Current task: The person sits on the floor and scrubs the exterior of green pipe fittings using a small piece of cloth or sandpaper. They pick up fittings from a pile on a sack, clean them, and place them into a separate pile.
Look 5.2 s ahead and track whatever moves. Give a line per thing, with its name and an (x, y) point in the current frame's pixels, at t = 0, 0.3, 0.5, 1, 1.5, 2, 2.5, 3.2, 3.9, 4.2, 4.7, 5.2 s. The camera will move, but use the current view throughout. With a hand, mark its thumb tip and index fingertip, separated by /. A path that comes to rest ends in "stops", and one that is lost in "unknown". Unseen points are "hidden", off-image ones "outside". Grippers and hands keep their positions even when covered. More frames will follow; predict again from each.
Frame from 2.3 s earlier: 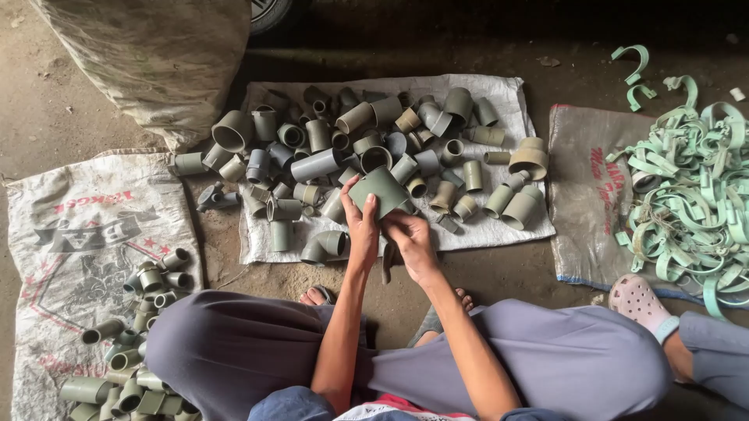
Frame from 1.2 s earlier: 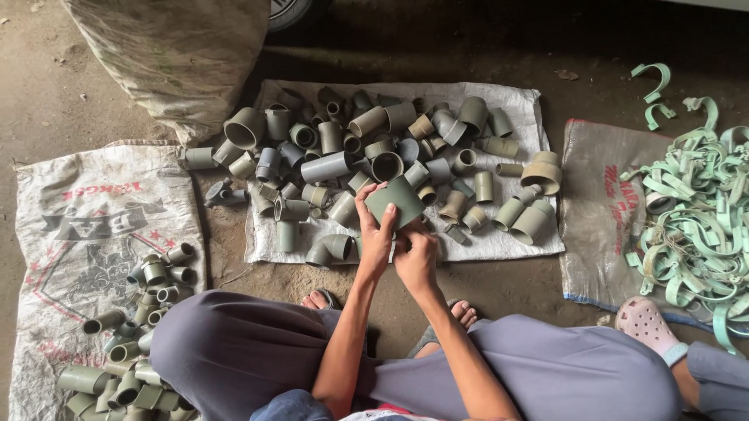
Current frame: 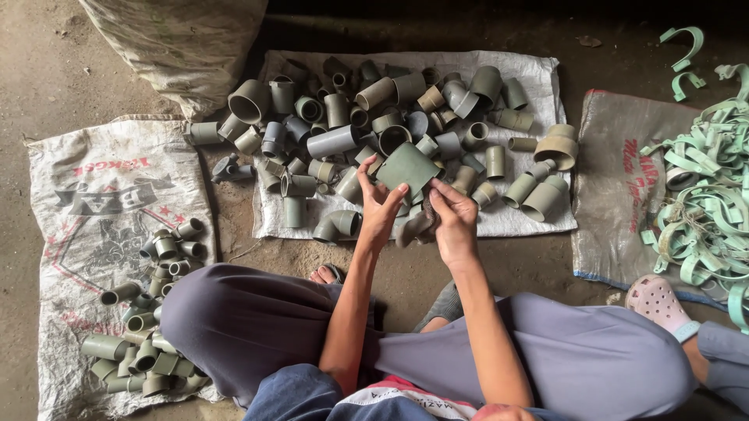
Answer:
large green pipe reducer: (408, 171) (404, 185) (398, 183) (396, 182) (397, 181) (398, 183) (399, 183) (399, 187) (423, 188) (405, 174) (409, 183) (427, 186)
gray-brown cloth: (414, 222) (422, 219) (417, 214) (402, 241) (443, 219) (418, 210) (443, 222) (401, 239) (413, 221) (413, 206) (409, 232) (423, 229)
left hand: (406, 185)/(376, 159) (400, 184)/(373, 155) (395, 182)/(367, 158) (386, 183)/(359, 155) (391, 184)/(362, 161) (392, 186)/(365, 157) (396, 186)/(364, 158) (386, 188)/(371, 163) (407, 172)/(401, 172) (398, 170)/(382, 169) (411, 190)/(389, 179) (420, 190)/(412, 160)
right hand: (432, 193)/(432, 180) (426, 200)/(414, 209) (416, 208)/(406, 209) (393, 217)/(388, 218) (412, 209)/(402, 219) (418, 200)/(410, 199) (407, 210)/(401, 207) (395, 215)/(393, 225) (407, 215)/(402, 213) (412, 214)/(404, 207) (408, 217)/(399, 214) (419, 203)/(418, 209)

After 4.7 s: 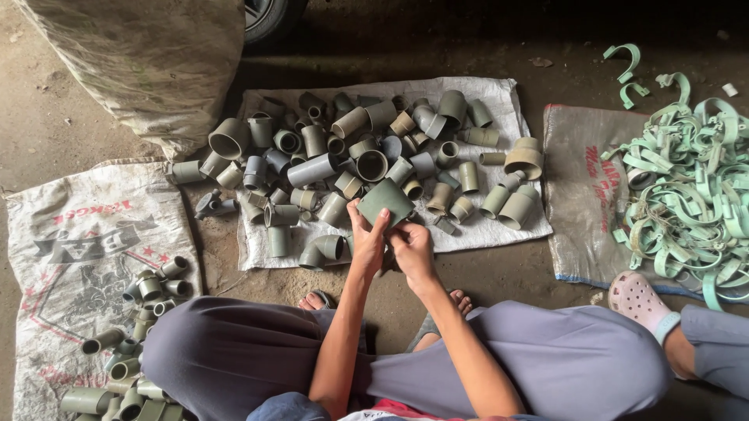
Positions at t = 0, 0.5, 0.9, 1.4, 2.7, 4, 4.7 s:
large green pipe reducer: (385, 203) (401, 204) (379, 197) (385, 196) (386, 192) (389, 206) (365, 192)
gray-brown cloth: (390, 250) (403, 246) (392, 225) (387, 248) (399, 223) (391, 244) (395, 235)
left hand: (388, 209)/(366, 201) (394, 208)/(385, 181) (380, 197)/(355, 196) (382, 201)/(364, 192) (377, 199)/(368, 194) (374, 200)/(358, 185) (354, 189)/(344, 195)
right hand: (387, 236)/(379, 234) (397, 221)/(396, 227) (393, 225)/(382, 222) (380, 226)/(374, 225) (402, 220)/(394, 223) (380, 232)/(379, 234) (395, 217)/(386, 211)

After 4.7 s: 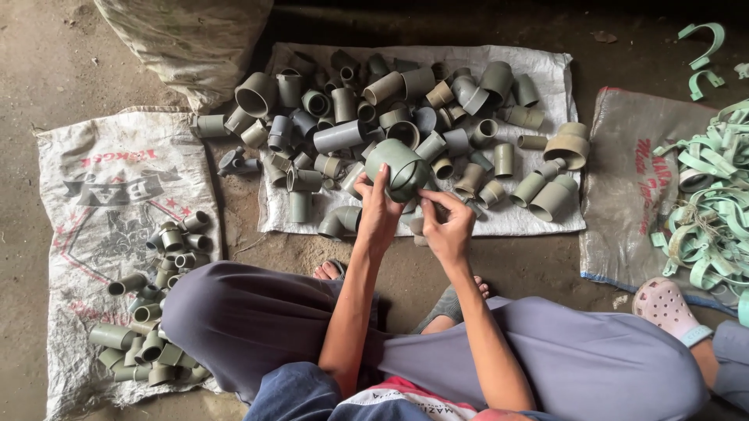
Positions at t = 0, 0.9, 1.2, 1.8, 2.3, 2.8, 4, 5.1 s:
large green pipe reducer: (397, 168) (415, 179) (402, 176) (405, 178) (415, 178) (425, 191) (415, 183) (410, 191)
gray-brown cloth: (424, 218) (440, 217) (438, 216) (439, 218) (445, 212) (446, 224) (440, 208) (428, 192)
left hand: (386, 164)/(373, 169) (384, 166)/(389, 172) (373, 168)/(406, 170) (375, 166)/(386, 170) (439, 205)/(394, 154) (430, 216)/(425, 167) (409, 180)/(393, 157) (431, 192)/(407, 178)
right hand: (425, 199)/(417, 192) (462, 185)/(468, 172) (452, 184)/(457, 171) (456, 186)/(460, 175) (463, 184)/(464, 175) (452, 196)/(445, 186) (435, 191)/(434, 185) (428, 195)/(431, 181)

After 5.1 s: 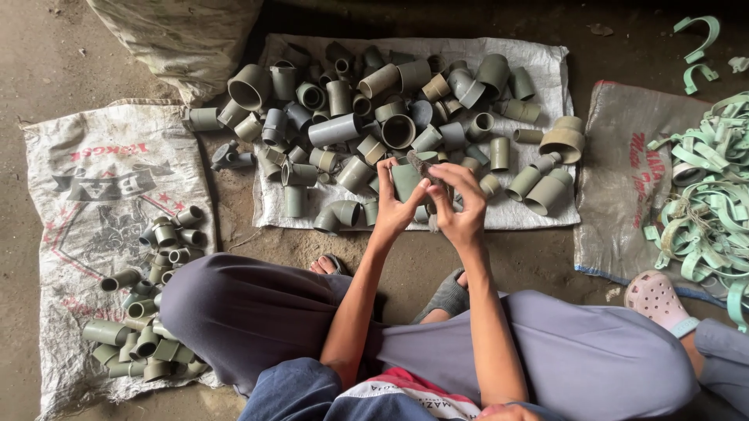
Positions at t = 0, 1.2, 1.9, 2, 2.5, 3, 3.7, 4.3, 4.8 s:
large green pipe reducer: (408, 181) (426, 192) (409, 188) (417, 190) (423, 194) (417, 180) (425, 185) stops
gray-brown cloth: (427, 181) (448, 188) (427, 188) (436, 195) (440, 209) (437, 207) (442, 211) stops
left hand: (430, 182)/(406, 167) (411, 191)/(407, 174) (418, 182)/(399, 160) (423, 185)/(408, 164) (403, 184)/(416, 156) (420, 179)/(402, 157) (428, 191)/(420, 165) (409, 184)/(419, 158) (429, 189)/(422, 166)
right hand: (428, 184)/(431, 170) (456, 171)/(452, 168) (431, 184)/(431, 184) (444, 177)/(443, 177) (460, 177)/(456, 176) (439, 178)/(439, 177) (455, 176)/(454, 172) stops

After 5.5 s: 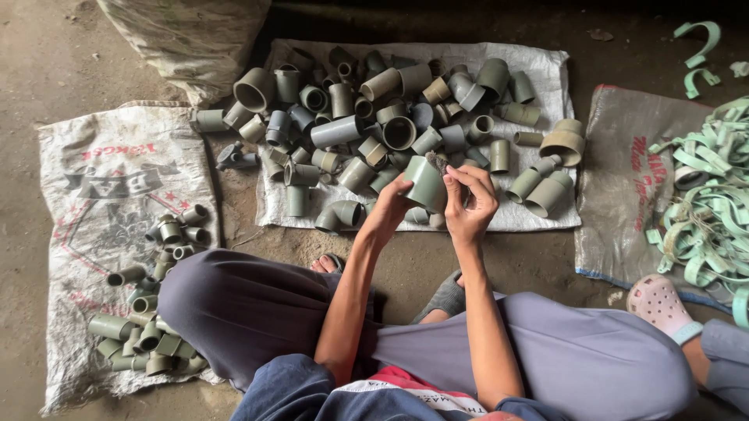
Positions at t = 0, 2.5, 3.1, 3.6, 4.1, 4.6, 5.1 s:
large green pipe reducer: (426, 184) (112, 176) stops
gray-brown cloth: (441, 187) hidden hidden (565, 223) (557, 231) (539, 235) (542, 236)
left hand: (409, 180)/(420, 164) (145, 176)/(73, 180) (187, 118)/(163, 142) (341, 164)/(366, 155) (329, 215)/(326, 194) (349, 233)/(344, 193) (380, 109)/(341, 129)

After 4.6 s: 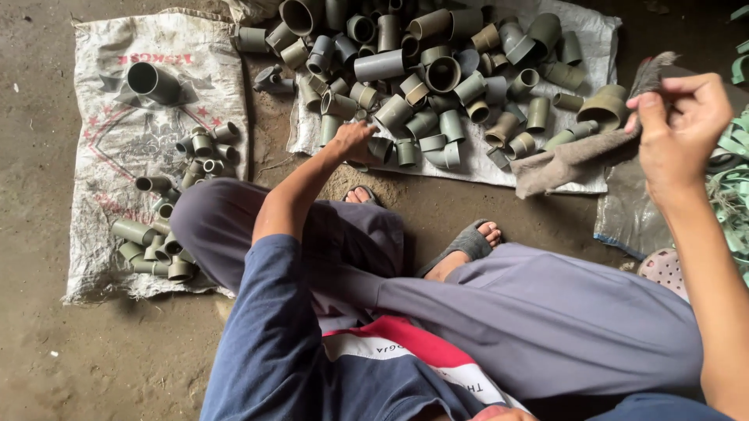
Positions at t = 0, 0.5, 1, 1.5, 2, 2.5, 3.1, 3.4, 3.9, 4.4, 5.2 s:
gray-brown cloth: (588, 150) (587, 158) (628, 165) (518, 136) (498, 150) (491, 150) (489, 150) (485, 147) (486, 149) (475, 142) (488, 153)
large olive-beige pipe fitting: (302, 13) (302, 13) (302, 13) (302, 13) (302, 13) (302, 13) outside (405, 63) (429, 117) (441, 127) (428, 129)
left hand: (380, 166)/(380, 128) (456, 5)/(411, 25) (370, 36)/(327, 80) (267, 260)/(263, 261) (373, 143)/(364, 131) (327, 30)/(310, 21) outside (410, 68)/(400, 54) (431, 129)/(426, 102) (434, 141)/(440, 113) (428, 132)/(428, 113)
right hand: (648, 94)/(668, 90) (654, 90)/(676, 89) outside/(747, 84) (554, 79)/(567, 84) (530, 111)/(536, 110) (529, 116)/(536, 115) (528, 116)/(536, 115) (525, 116)/(533, 112) (432, 116)/(435, 113) (455, 107)/(458, 106) (447, 117)/(449, 114)

